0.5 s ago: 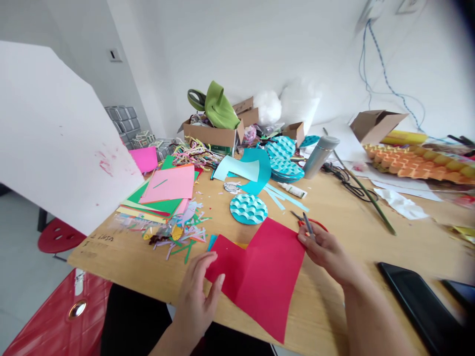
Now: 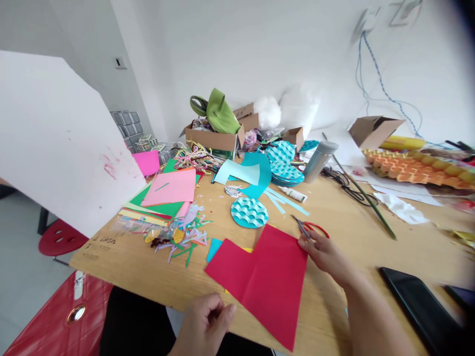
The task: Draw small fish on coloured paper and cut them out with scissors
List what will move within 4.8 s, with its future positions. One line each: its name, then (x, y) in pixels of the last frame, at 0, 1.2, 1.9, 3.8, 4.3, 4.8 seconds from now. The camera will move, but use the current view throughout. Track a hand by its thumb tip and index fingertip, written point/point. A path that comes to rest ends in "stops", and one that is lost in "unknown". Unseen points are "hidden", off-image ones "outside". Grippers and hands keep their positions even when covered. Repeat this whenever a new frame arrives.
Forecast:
grey pen: (303, 229) (273, 196) (264, 202) (221, 201) stops
teal paper disc with scale pattern: (249, 213) (251, 210) (258, 196) stops
left hand: (231, 302)/(222, 330) (235, 204)/(235, 206) (240, 197)/(238, 197) unknown
right hand: (294, 240)/(301, 246) (270, 203)/(267, 210) (267, 206)/(263, 206) (315, 225)/(311, 225) stops

